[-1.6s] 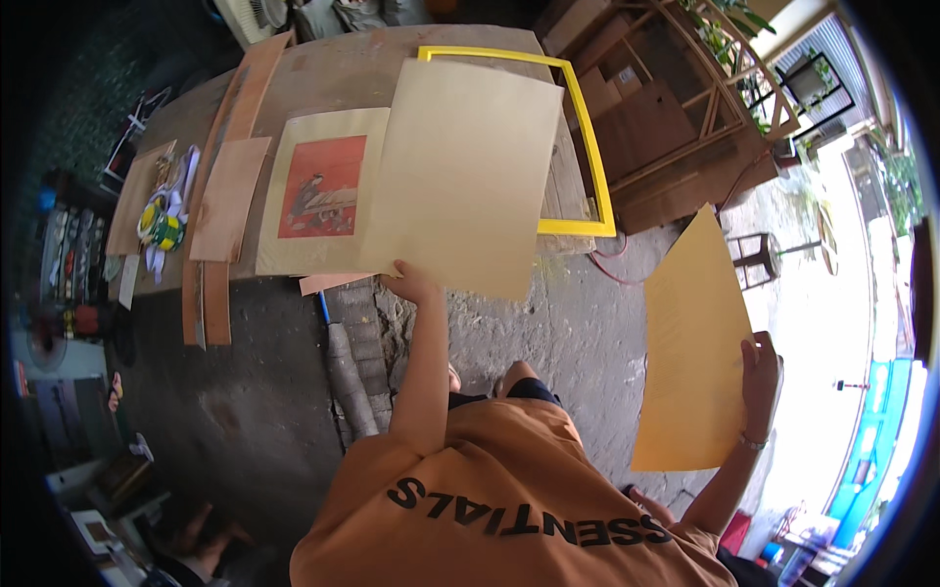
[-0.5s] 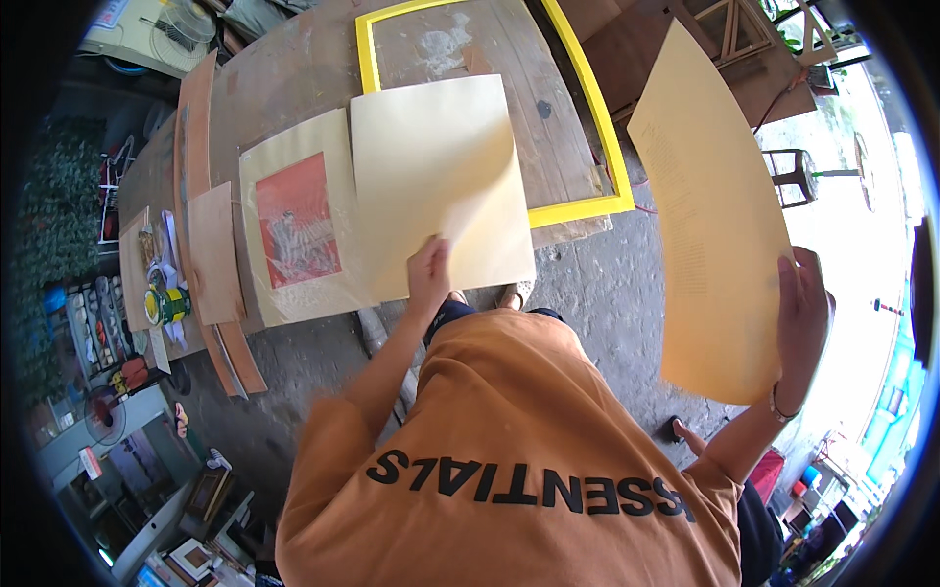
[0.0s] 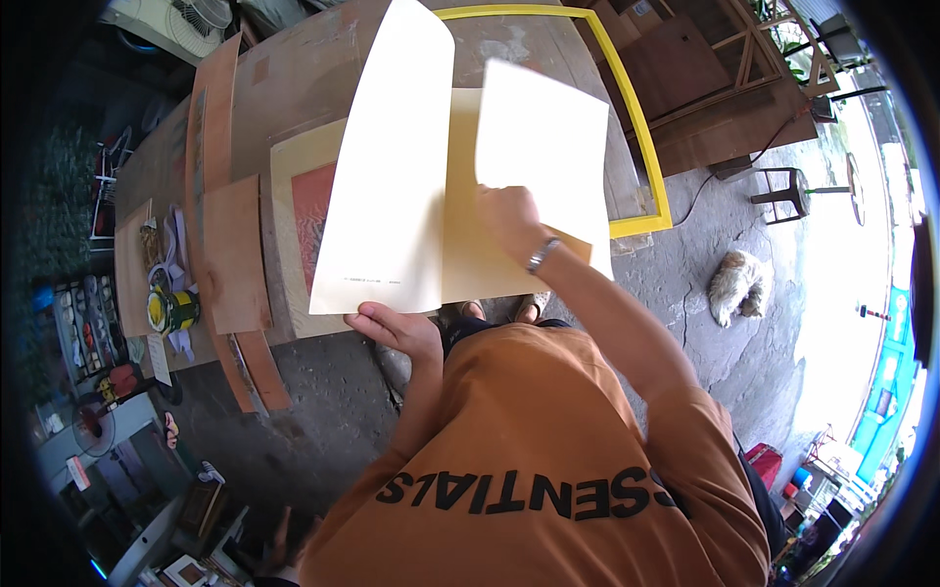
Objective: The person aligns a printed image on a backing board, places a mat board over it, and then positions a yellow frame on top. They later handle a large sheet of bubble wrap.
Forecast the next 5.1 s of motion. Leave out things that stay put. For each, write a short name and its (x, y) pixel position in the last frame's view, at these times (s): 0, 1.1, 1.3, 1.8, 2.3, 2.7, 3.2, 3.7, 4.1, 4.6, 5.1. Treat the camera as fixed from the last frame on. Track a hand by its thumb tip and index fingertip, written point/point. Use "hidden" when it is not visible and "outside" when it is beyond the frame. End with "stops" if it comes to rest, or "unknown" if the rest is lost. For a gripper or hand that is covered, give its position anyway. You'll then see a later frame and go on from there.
folded cream paper folder: (404, 176) (384, 184) (382, 177) (465, 167) (528, 201) (550, 201) (550, 201) hidden hidden hidden hidden
loose cream sheet with small picture and text: (543, 154) (510, 200) (509, 197) (522, 191) hidden hidden hidden hidden hidden hidden hidden
left hand: (359, 308)/(362, 290) (325, 310)/(303, 298) (329, 309)/(307, 296) (424, 288)/(414, 261) (516, 289)/(540, 251) (542, 285)/(556, 256) (615, 348)/(616, 334) (675, 387)/(670, 378) (709, 396)/(704, 388) (700, 420)/(696, 410) (711, 451)/(708, 443)
right hand: (493, 215)/(497, 207) (581, 278)/(585, 278) (577, 269)/(576, 265) (566, 269)/(564, 266) (617, 361)/(613, 360) (557, 428)/(549, 428) (584, 470)/(578, 467) (575, 471)/(569, 468) (639, 484)/(632, 482) (627, 487)/(624, 484) (647, 516)/(644, 513)

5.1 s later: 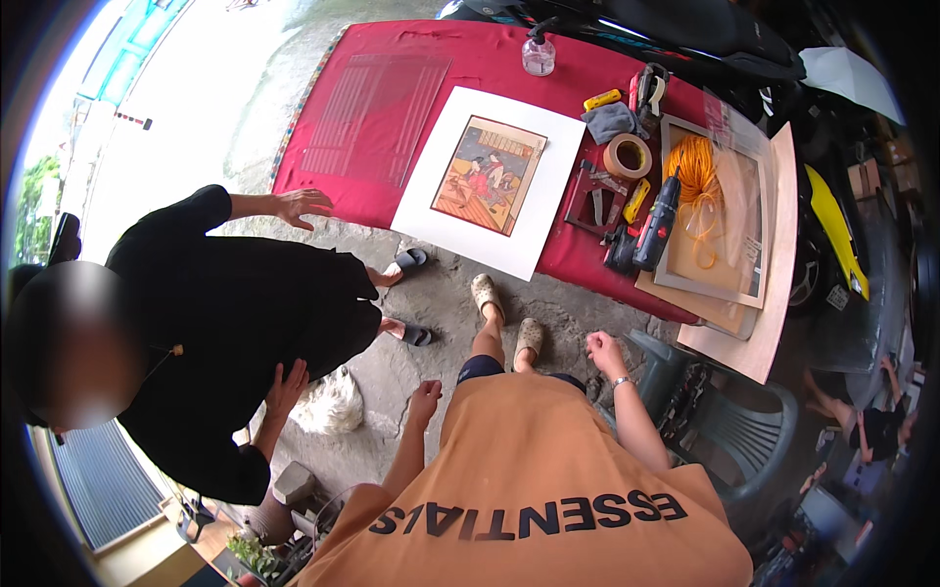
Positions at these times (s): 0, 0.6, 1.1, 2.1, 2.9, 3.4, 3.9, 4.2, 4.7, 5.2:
left hand: (439, 382)/(438, 384) (430, 302)/(432, 306) (435, 298)/(435, 303) (465, 370)/(461, 373) (454, 308)/(441, 294) (493, 225)/(486, 195) (485, 234)/(480, 204) (492, 238)/(481, 209) (464, 339)/(448, 326) (476, 428)/(472, 431)
right hand: (589, 338)/(588, 342) (578, 347)/(576, 351) (549, 308)/(550, 311) (666, 302)/(694, 282) (613, 328)/(626, 307) (540, 359)/(553, 329) (567, 280)/(575, 261) (552, 176)/(558, 171) (582, 96)/(608, 96) (598, 92)/(611, 100)

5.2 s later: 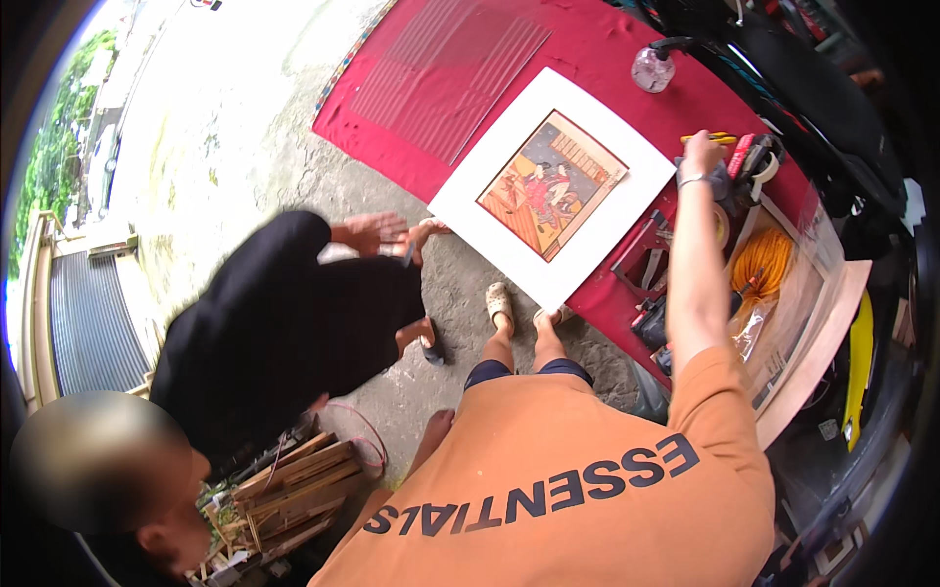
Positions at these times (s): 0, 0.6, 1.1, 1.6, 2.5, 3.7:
yellow utility knife: (708, 138) (553, 186) (550, 197) stops
left hand: (454, 405)/(450, 405) (450, 295)/(449, 295) (451, 227)/(444, 230) (546, 309)/(538, 300) (525, 473)/(529, 464) (411, 451)/(412, 441)
right hand: (708, 134)/(718, 147) (548, 206)/(558, 203) (534, 303)/(538, 305) (423, 374)/(420, 372) (433, 506)/(432, 499) (415, 519)/(417, 516)

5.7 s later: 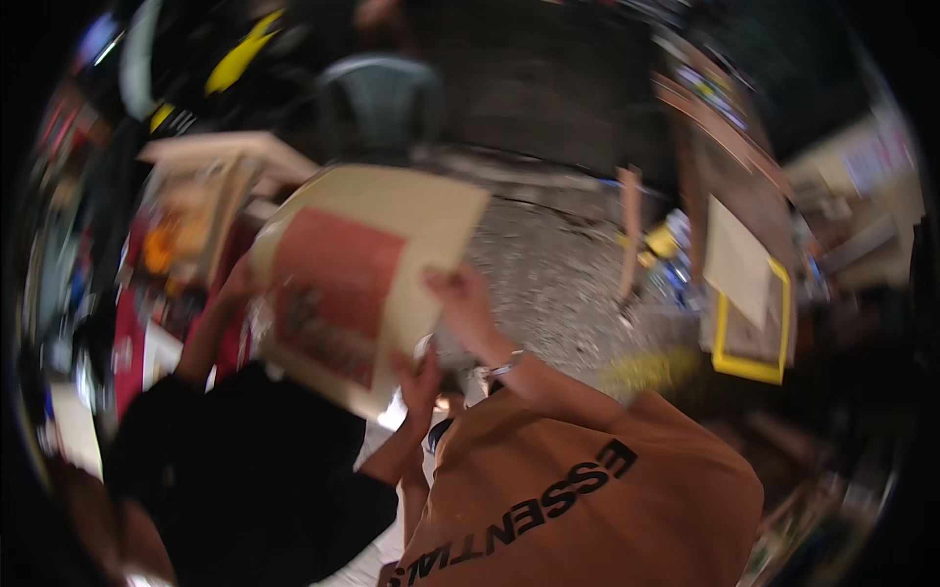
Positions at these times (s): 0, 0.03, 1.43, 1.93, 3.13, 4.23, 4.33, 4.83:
red Japanese print: (335, 293) (327, 292) (692, 293) (696, 240) (702, 227) (668, 231) (667, 235) (729, 317)
cream backing sheet: (360, 286) (368, 277) (749, 270) (778, 256) (789, 265) (759, 248) (756, 244) (765, 292)
clear plastic sleeve: (360, 286) (362, 279) (721, 278) (753, 252) (775, 259) (746, 246) (736, 239) (719, 184)
left hand: (416, 380)/(427, 364) (412, 364)/(428, 348) (718, 221)/(715, 225) (745, 182)/(741, 189) (748, 170)/(743, 173) (734, 161)/(725, 168) (727, 161)/(718, 169) (726, 139)/(722, 150)
right hand: (462, 269)/(457, 261) (460, 268)/(453, 264) (753, 357)/(756, 363) (769, 334)/(774, 335) (785, 337)/(788, 334) (757, 305)/(751, 303) (755, 302)/(750, 301) (794, 349)/(789, 352)

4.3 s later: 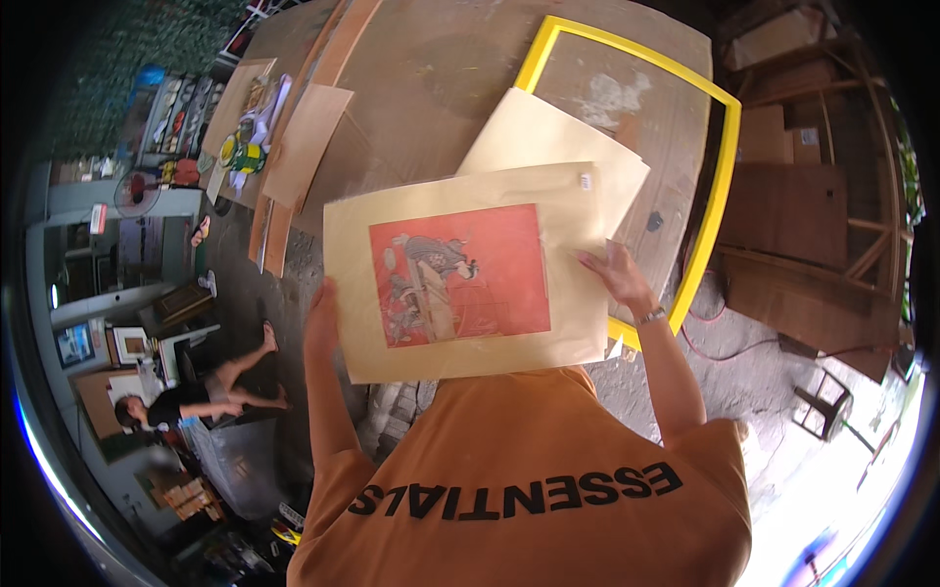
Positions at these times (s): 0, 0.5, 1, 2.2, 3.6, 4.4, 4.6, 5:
red Japanese print: (460, 276) (565, 213) (761, 160) (647, 162) (523, 205) (529, 204) (534, 188) (592, 177)
cream backing sheet: (464, 274) (570, 211) (751, 164) (648, 163) (520, 207) (535, 209) (535, 209) (521, 216)
clear plastic sleeve: (458, 274) (368, 232) (394, 160) (395, 143) stops
small rectangular plywood board: (307, 145) (307, 145) (307, 145) (258, 135) (351, 153) stops
left hand: (328, 281)/(346, 277) (295, 211)/(317, 206) (325, 227)/(330, 222) (244, 184)/(248, 185) (454, 234)/(431, 210) (470, 183)/(469, 191) (482, 157)/(492, 168) (563, 188)/(561, 158)
right hand: (580, 258)/(577, 245) (709, 234)/(708, 229) unknown

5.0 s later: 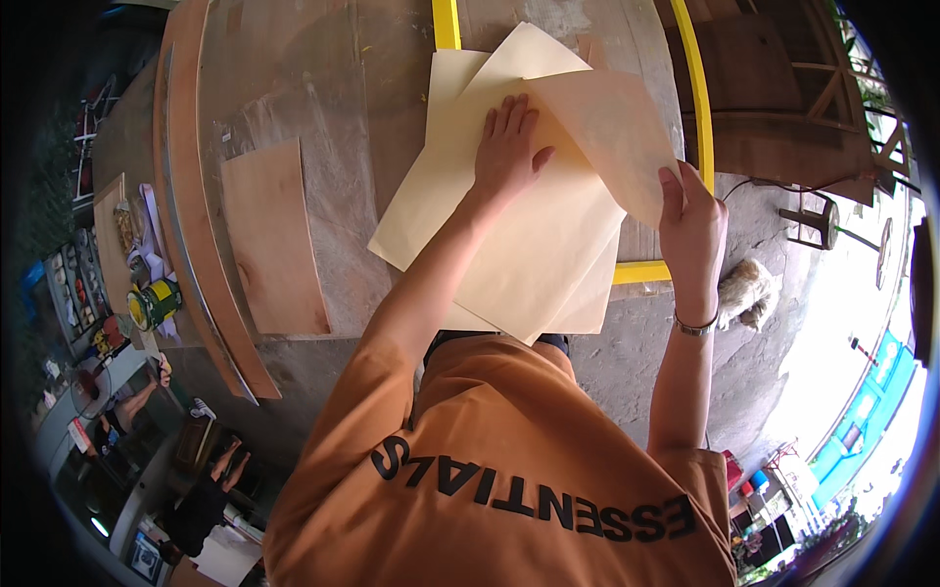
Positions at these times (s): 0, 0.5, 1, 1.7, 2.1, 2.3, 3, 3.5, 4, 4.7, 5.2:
red Japanese print: (617, 139) (626, 159) (626, 171) (631, 171) (564, 173) (540, 180) (535, 175) (535, 175) (531, 189) (531, 179) (532, 179)
cream backing sheet: (514, 198) (510, 187) (513, 187) (515, 190) (543, 165) stops
left hand: (548, 147)/(531, 113) (548, 133)/(523, 84) (545, 132)/(521, 86) (546, 132)/(535, 91) (512, 71)/(519, 86) (538, 84)/(526, 93) (532, 93)/(529, 92) (521, 126)/(517, 119) (469, 149)/(486, 152) (563, 196)/(544, 168) (579, 233)/(566, 192)
right hand: (665, 172)/(664, 167) (670, 187)/(667, 188) (667, 213)/(658, 216) (673, 218)/(670, 216) (586, 251)/(583, 225) (546, 266)/(543, 235) (555, 253)/(568, 241) (555, 255)/(575, 239) (628, 186)/(591, 183) (612, 145)/(595, 163) (610, 148)/(596, 167)

